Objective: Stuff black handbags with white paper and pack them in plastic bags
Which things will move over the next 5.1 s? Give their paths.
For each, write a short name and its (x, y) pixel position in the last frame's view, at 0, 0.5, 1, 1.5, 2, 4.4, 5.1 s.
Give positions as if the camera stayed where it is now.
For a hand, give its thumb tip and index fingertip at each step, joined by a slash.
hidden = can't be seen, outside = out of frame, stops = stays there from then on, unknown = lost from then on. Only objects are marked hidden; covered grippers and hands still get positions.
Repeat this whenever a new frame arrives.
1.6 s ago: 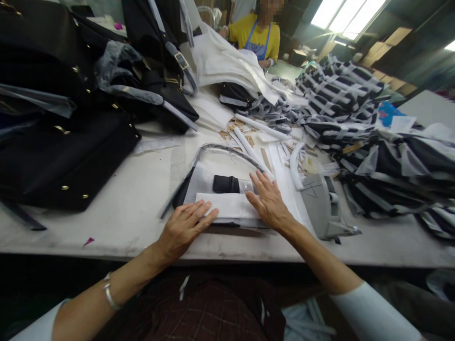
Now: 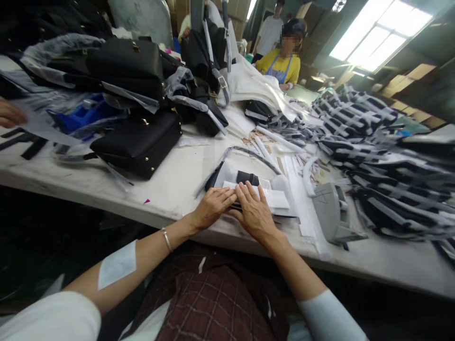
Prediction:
left hand: (230, 204)/(238, 196) (229, 199)/(237, 192) (234, 194)/(243, 187) (230, 195)/(243, 192) (224, 196)/(240, 193) (220, 196)/(240, 191) (229, 197)/(240, 191)
right hand: (233, 208)/(236, 189) (233, 205)/(237, 188) (244, 194)/(242, 185) (262, 198)/(273, 178) (270, 216)/(273, 194) (448, 204)/outside (247, 203)/(241, 190)

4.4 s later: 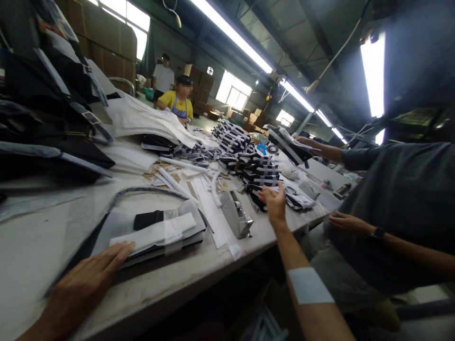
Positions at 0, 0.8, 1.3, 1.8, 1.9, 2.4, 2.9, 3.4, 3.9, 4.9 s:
flat black handbag with white padding: (148, 230) (148, 234) (149, 232) (153, 234) (160, 233) (163, 232) (161, 232) (159, 225) hidden hidden
left hand: (100, 273)/(131, 250) (112, 267)/(133, 248) (105, 269)/(128, 247) (115, 264)/(137, 249) (129, 260)/(146, 246) (135, 261)/(148, 248) (135, 261)/(148, 248) (147, 256)/(158, 238) unknown
right hand: (264, 188)/(276, 182) (146, 259)/(135, 246) (214, 233)/(211, 230) (195, 228)/(187, 236) (201, 241)/(191, 250) (200, 250)/(189, 260) (200, 272)/(195, 278) (161, 288)/(146, 273) (124, 311)/(110, 288) (114, 295)/(118, 256)

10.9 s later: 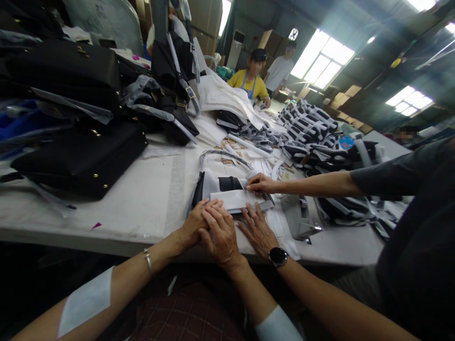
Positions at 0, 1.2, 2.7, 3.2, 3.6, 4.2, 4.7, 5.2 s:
flat black handbag with white padding: (230, 194) (229, 193) (231, 194) (231, 190) (227, 191) (229, 186) (239, 167) (238, 166)
left hand: (214, 218)/(224, 208) (215, 216)/(224, 206) (215, 212)/(223, 208) (213, 210)/(222, 205) (209, 214)/(215, 202) (204, 197)/(212, 191) (215, 176)/(218, 169) (212, 174)/(215, 165)
right hand: (202, 230)/(202, 211) (204, 226)/(203, 208) (251, 216)/(249, 215) (241, 205)/(238, 204) (231, 213)/(233, 209) (232, 221)/(231, 214) (273, 217)/(271, 218) (258, 208)/(257, 210)

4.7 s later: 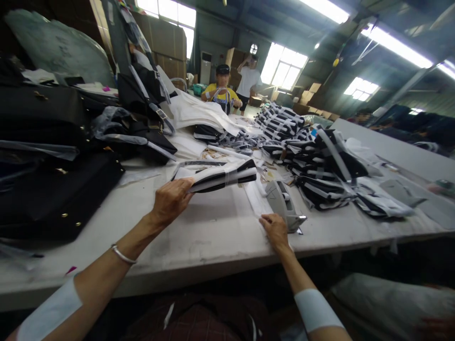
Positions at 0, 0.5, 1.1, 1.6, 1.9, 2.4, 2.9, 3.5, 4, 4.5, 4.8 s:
flat black handbag with white padding: (215, 176) (214, 175) (216, 166) (211, 171) (205, 198) (206, 209) (203, 206) (204, 206) (204, 207) (208, 213) (210, 213)
clear plastic strip: hidden hidden (213, 234) (207, 244) (202, 244) (212, 242) (202, 240) (195, 239) (190, 239) (192, 229) (193, 229)
left hand: (193, 190)/(195, 181) (189, 188)/(191, 179) (189, 181)/(190, 170) (184, 186)/(189, 178) (188, 211)/(194, 209) (198, 227)/(200, 226) (194, 223)/(196, 221) (191, 222)/(194, 221) (191, 223)/(194, 222) (186, 224)/(194, 216) (190, 225)/(198, 215)
right hand: (261, 217)/(261, 218) (242, 211)/(242, 213) (206, 219)/(211, 206) (209, 204)/(212, 196) (227, 237)/(218, 233) (197, 184)/(200, 181) (199, 183)/(208, 179) (202, 172)/(206, 169) (199, 182)/(204, 180) (197, 223)/(191, 222) (197, 230)/(188, 228)

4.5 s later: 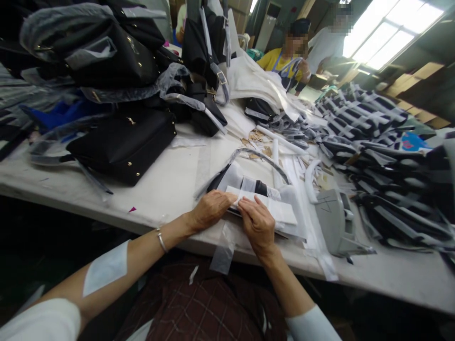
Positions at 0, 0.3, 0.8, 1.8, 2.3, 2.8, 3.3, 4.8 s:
clear plastic strip: (233, 212) (235, 212) (237, 219) (242, 203) (243, 198) (243, 200) (243, 197) (242, 194)
left hand: (229, 205)/(238, 199) (232, 207)/(243, 200) (233, 211)/(243, 208) (242, 211)/(240, 208) (234, 210)/(237, 203) (242, 213)/(239, 205) (243, 216)/(248, 212) (238, 217)/(250, 210)
right hand: (241, 208)/(235, 205) (239, 216)/(232, 210) (243, 256)/(234, 245) (251, 219)/(240, 213) (247, 196)/(246, 201) (245, 196)/(247, 200) (244, 196)/(246, 199) (366, 264)/(367, 270)

